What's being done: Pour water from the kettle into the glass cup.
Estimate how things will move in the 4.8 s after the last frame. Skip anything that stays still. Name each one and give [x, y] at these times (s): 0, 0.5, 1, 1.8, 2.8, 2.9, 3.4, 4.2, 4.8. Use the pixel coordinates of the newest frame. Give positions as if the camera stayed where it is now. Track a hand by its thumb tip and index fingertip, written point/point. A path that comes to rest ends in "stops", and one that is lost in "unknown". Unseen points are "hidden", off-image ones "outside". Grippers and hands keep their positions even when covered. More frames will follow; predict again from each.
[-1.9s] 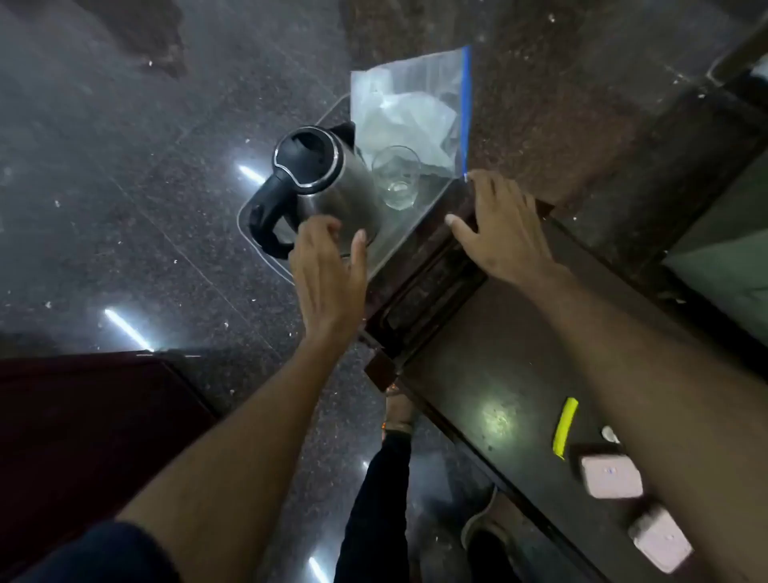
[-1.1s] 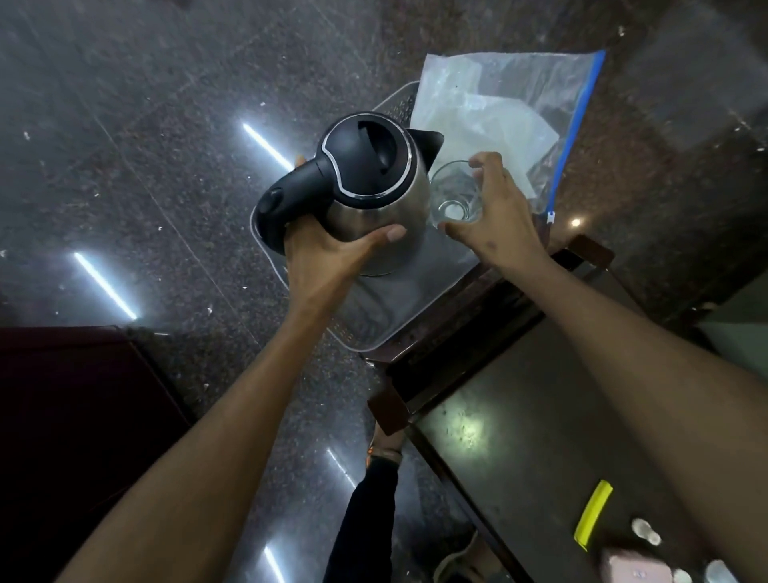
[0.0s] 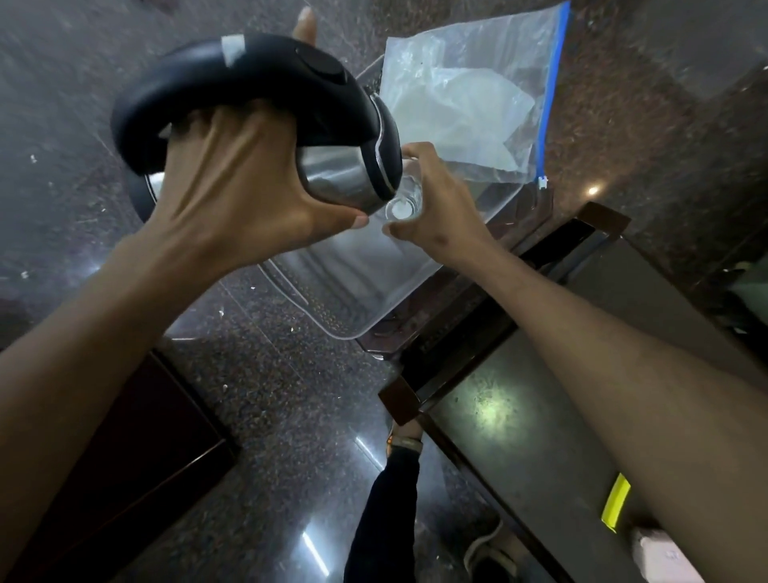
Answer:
steel kettle with black handle: [264, 144] [259, 139] [245, 141] [254, 120] [261, 127] [258, 129] [257, 117] [311, 172] [309, 187]
clear drinking glass: [404, 195] [403, 197] [399, 198] [402, 198] [404, 196] [402, 197] [406, 187] [425, 182] [529, 176]
left hand: [369, 205]/[295, 23] [361, 196]/[303, 58] [346, 204]/[296, 61] [349, 192]/[300, 52] [350, 198]/[309, 56] [349, 199]/[308, 61] [345, 185]/[296, 91] [345, 185]/[272, 169] [486, 252]/[425, 164]
right hand: [383, 229]/[404, 156] [384, 229]/[403, 161] [385, 230]/[406, 161] [383, 229]/[406, 159] [382, 229]/[404, 159] [382, 229]/[405, 158] [385, 220]/[418, 154] [409, 219]/[445, 150] [462, 215]/[524, 120]

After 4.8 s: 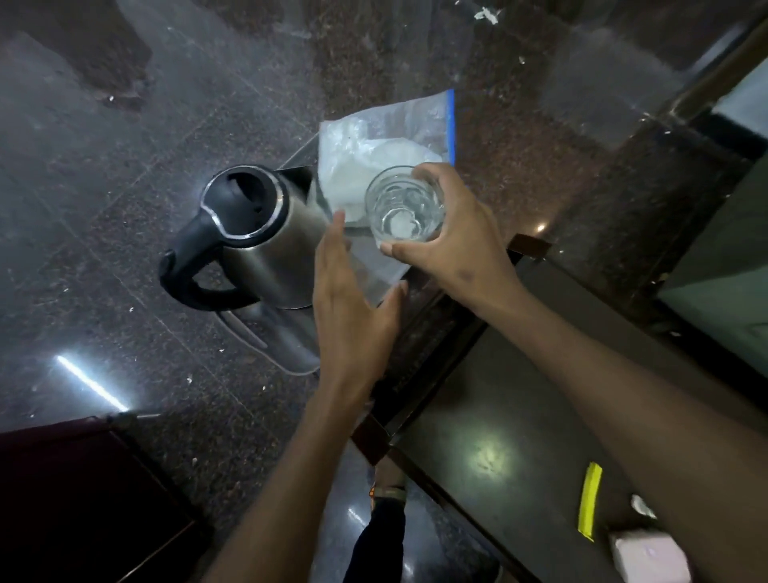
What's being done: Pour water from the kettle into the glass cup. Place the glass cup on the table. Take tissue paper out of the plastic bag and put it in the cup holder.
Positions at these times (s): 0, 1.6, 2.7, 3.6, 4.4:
clear drinking glass: [404, 208] [731, 438] hidden [729, 432] [729, 432]
clear plastic bag with blue zipper: [386, 144] [386, 144] [386, 144] [501, 179] [570, 369]
white tissue paper: [382, 162] [382, 162] [382, 162] [507, 186] [575, 374]
left hand: [404, 276]/[342, 211] [684, 457]/[715, 391] [495, 270]/[476, 217] [497, 175]/[438, 138] [544, 374]/[548, 324]
right hand: [378, 247]/[415, 172] [735, 484]/outside [708, 343]/[747, 297] [548, 189]/[543, 178] [617, 414]/[620, 406]

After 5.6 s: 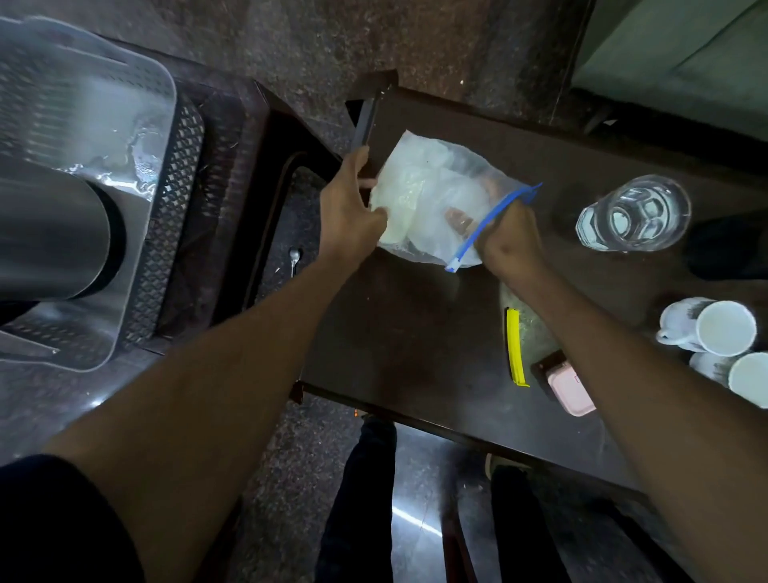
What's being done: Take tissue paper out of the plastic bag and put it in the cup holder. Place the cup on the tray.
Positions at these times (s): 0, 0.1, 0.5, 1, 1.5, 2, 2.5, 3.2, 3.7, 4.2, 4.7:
clear plastic bag with blue zipper: [444, 202] [440, 201] [438, 207] [437, 225] [446, 237] [435, 234] stops
white tissue paper: [454, 207] [452, 207] [441, 212] [492, 232] [631, 260] outside outside outside outside stops
white mug: [714, 327] [714, 327] [714, 327] [714, 327] [714, 327] [714, 327] [714, 327] [714, 327] [714, 327] [715, 326] [760, 318]
white mug: [746, 377] [746, 377] [746, 377] [746, 377] [746, 377] [746, 377] [746, 377] [746, 377] [746, 377] [746, 377] outside
left hand: [380, 214]/[362, 151] [378, 209]/[361, 149] [373, 208]/[360, 147] [354, 207]/[341, 153] [387, 194]/[367, 138] outside outside outside [702, 370]/[742, 295] [691, 350]/[728, 294] [736, 350]/[759, 286]
right hand: [447, 207]/[471, 189] [441, 203]/[461, 190] [437, 208]/[456, 191] [495, 246]/[495, 237] [653, 272]/[662, 244] outside outside outside outside [741, 416]/outside outside

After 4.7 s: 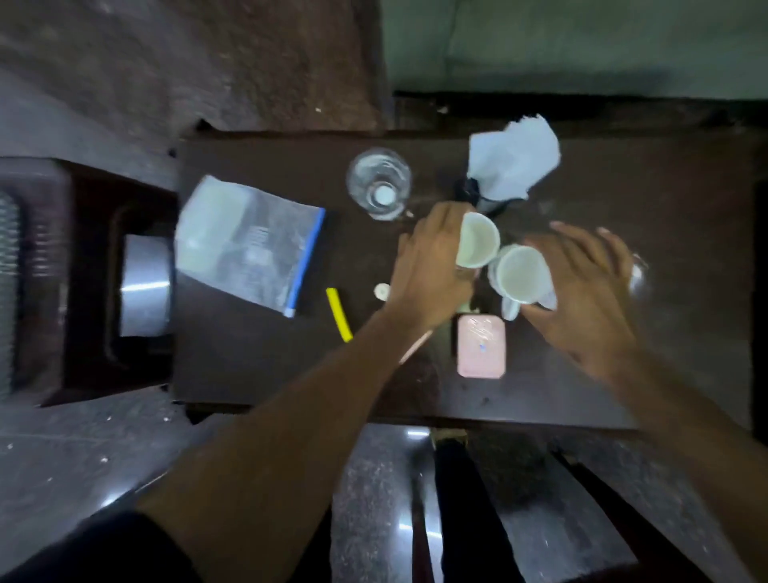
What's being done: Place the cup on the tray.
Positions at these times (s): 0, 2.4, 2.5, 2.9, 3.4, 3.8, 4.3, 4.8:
white mug: [475, 240] hidden hidden hidden hidden hidden outside outside
white mug: [522, 275] outside stops
white mug: [576, 290] [576, 290] [576, 290] [576, 290] [576, 286] [542, 284] [8, 187] outside
right hand: [523, 298]/[530, 247] [179, 219]/[171, 165] [291, 257]/[291, 210] [660, 334]/[666, 295] [583, 315]/[587, 271] [541, 317]/[553, 263] [36, 224]/outside outside

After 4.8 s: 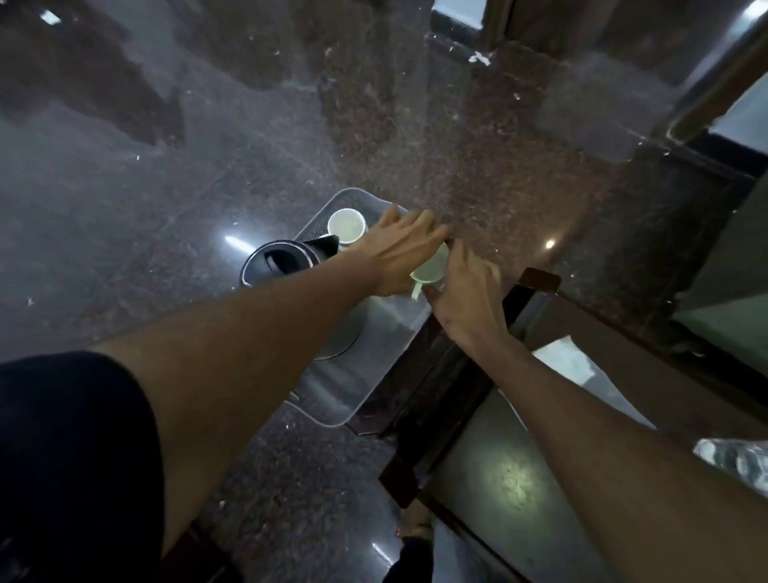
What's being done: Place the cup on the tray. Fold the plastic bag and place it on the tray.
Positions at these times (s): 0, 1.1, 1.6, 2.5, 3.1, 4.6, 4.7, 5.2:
clear plastic bag with blue zipper: [582, 379] [582, 379] [582, 379] [582, 379] [582, 379] [533, 427] [532, 426] [527, 450]
white mug: [430, 264] [446, 321] stops
left hand: [405, 276]/[431, 240] [600, 460]/[624, 418] outside outside [590, 472]/[618, 427] [513, 441]/[483, 399] [516, 448]/[491, 402] [514, 448]/[488, 399]
right hand: [423, 287]/[446, 245] outside/[761, 571] outside outside outside/[727, 546] [562, 383]/[566, 357] [559, 394]/[564, 373] [569, 437]/[563, 423]

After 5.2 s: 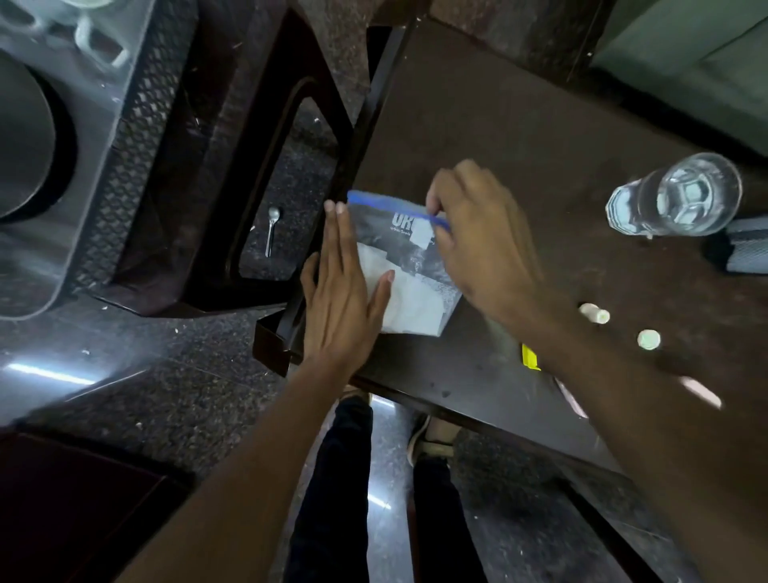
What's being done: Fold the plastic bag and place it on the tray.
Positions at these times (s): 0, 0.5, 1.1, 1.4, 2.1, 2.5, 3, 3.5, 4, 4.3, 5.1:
clear plastic bag with blue zipper: [404, 264] [396, 269] [406, 271] [409, 271] [413, 272] [422, 256] [424, 256] [415, 263] [417, 262] [414, 263] [425, 261]
left hand: [388, 267]/[338, 211] [371, 232]/[367, 168] [379, 255]/[373, 193] [382, 247]/[375, 183] [385, 262]/[399, 214] [401, 290]/[411, 227] [415, 290]/[413, 227] [399, 221]/[379, 167] [402, 221]/[381, 170] [398, 221]/[380, 169] [375, 286]/[378, 236]
right hand: [449, 228]/[438, 211] [409, 281]/[404, 243] [415, 287]/[434, 234] [446, 262]/[465, 217] [452, 244]/[444, 227] [447, 277]/[446, 242] [438, 281]/[450, 227] [425, 231]/[442, 184] [426, 229]/[443, 182] [423, 231]/[441, 181] [475, 269]/[491, 238]

